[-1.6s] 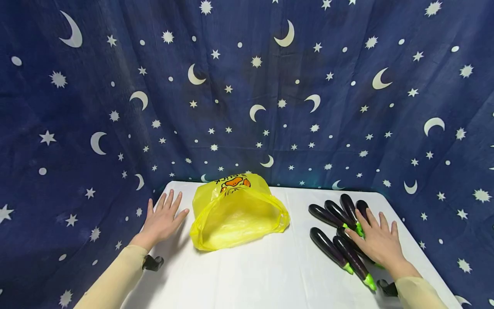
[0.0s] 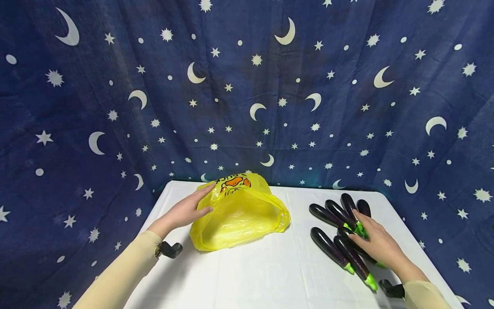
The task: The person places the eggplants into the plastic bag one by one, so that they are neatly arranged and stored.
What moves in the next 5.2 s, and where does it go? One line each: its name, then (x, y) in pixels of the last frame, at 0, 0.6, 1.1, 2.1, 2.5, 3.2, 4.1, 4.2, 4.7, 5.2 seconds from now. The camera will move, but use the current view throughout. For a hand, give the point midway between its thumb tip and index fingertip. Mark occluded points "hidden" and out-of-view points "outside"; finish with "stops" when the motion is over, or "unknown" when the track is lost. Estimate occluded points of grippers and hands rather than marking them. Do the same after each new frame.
purple eggplant with green stem: (356, 245) (356, 245) (356, 245) (356, 245) (356, 245) (356, 245) (358, 244) (358, 245) (362, 240) (349, 224)
left hand: (215, 197) (220, 205) (220, 203) (217, 205) stops
right hand: (354, 223) (361, 227) (362, 232) (362, 243) (363, 245) (366, 246) (365, 246) (366, 246) (368, 239) (356, 222)

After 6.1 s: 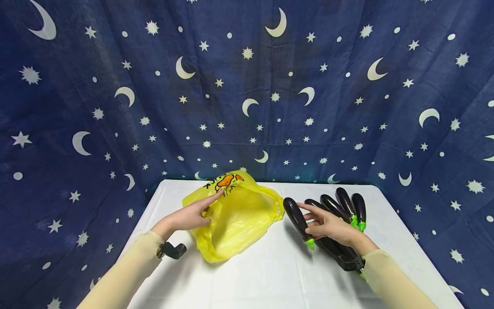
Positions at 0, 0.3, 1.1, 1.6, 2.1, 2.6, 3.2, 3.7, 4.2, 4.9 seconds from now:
purple eggplant with green stem: (298, 221) (282, 224) (233, 218) (220, 228) (221, 223) (222, 219) (223, 216) stops
left hand: (217, 206) (220, 206) (222, 204) (223, 203) (220, 203) (218, 202) (212, 198) stops
right hand: (304, 218) (287, 220) (236, 213) (218, 220) (218, 217) (222, 214) (224, 215) (228, 211) (229, 212) (244, 223)

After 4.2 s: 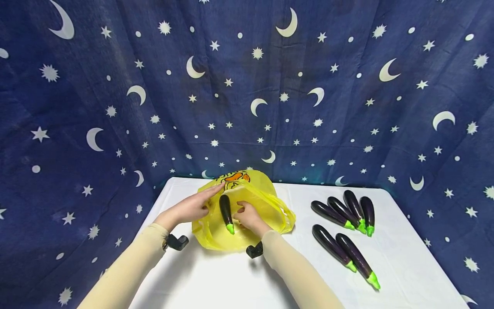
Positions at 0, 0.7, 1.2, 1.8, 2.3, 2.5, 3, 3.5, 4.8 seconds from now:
right hand: (236, 211) (250, 222) (273, 227) (314, 220) (339, 219) (346, 218) (355, 233) (356, 244) (358, 250)

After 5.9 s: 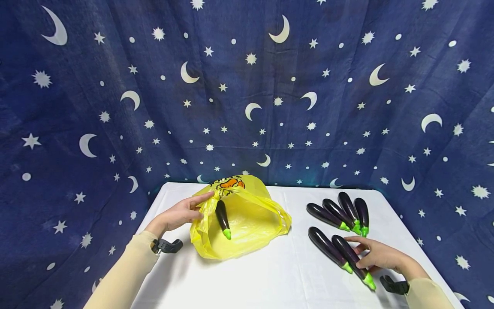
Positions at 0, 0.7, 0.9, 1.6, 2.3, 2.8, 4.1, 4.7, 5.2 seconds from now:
purple eggplant with green stem: (352, 260) (352, 260) (353, 260) (352, 260) (352, 260) (351, 252) (289, 239) (250, 234) (237, 219)
right hand: (355, 255) (355, 256) (355, 256) (354, 255) (355, 255) (357, 247) (292, 234) (252, 230) (239, 215)

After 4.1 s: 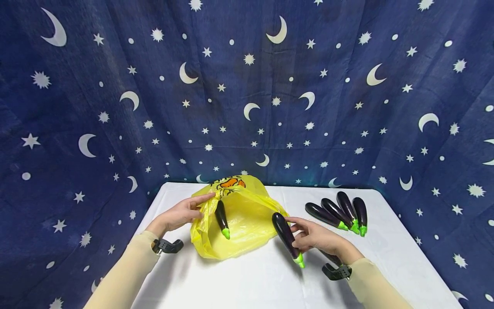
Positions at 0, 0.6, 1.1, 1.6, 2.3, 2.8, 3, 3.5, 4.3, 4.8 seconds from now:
purple eggplant with green stem: (287, 238) (248, 233) (236, 219) (233, 213) (227, 216) stops
right hand: (290, 233) (251, 229) (238, 215) (234, 210) (229, 213) (226, 214) (227, 214) (231, 214) (236, 220) (247, 220)

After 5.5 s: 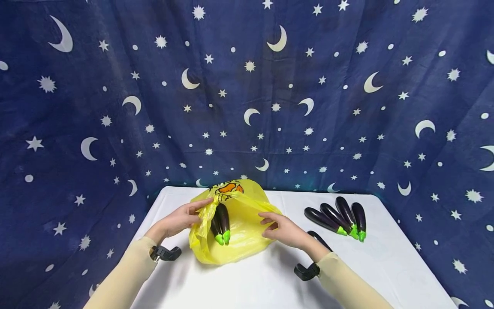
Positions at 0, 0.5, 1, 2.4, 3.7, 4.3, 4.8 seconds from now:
right hand: (261, 226) (277, 229) (296, 230) (324, 243) stops

